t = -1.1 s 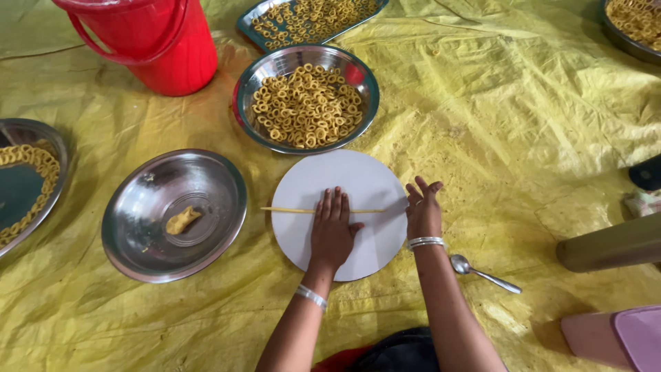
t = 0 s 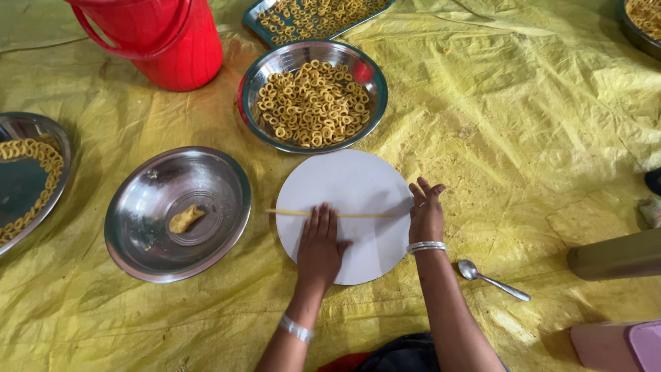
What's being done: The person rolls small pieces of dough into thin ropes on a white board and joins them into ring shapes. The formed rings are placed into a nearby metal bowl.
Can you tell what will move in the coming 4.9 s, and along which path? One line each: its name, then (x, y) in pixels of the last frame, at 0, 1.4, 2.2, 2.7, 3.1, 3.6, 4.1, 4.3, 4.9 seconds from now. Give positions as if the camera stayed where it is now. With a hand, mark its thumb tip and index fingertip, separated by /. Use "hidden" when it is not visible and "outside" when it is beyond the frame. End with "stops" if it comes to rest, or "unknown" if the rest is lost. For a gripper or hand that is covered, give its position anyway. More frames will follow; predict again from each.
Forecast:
left hand: (352, 240)/(331, 209) (344, 217)/(321, 190) (333, 243)/(316, 221) (330, 245)/(312, 222) (332, 224)/(314, 199) (332, 192)/(310, 156) (336, 208)/(318, 173) (329, 194)/(308, 163) (289, 217)/(288, 208)
right hand: (444, 185)/(420, 179) (445, 186)/(419, 179) (443, 184)/(415, 178) (444, 185)/(418, 178) (445, 185)/(419, 178) (453, 187)/(426, 179) (450, 185)/(424, 179) (451, 186)/(426, 178) (422, 183)/(421, 179)

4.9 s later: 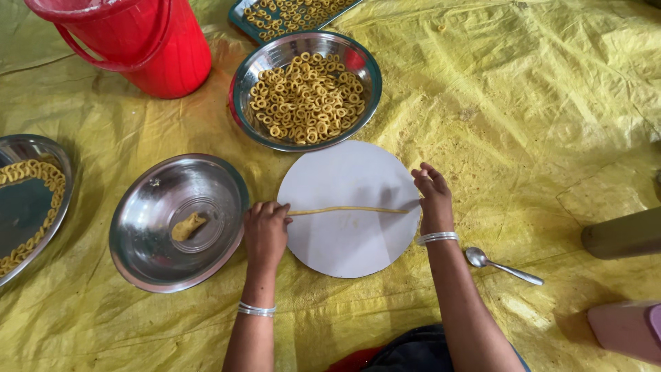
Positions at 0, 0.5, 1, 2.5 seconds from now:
thin yellow dough rope: (337, 208) (337, 211) (332, 208) (309, 227)
left hand: (288, 217)/(286, 207) (294, 194)/(293, 182) (348, 210)/(349, 202) (390, 198)/(366, 159)

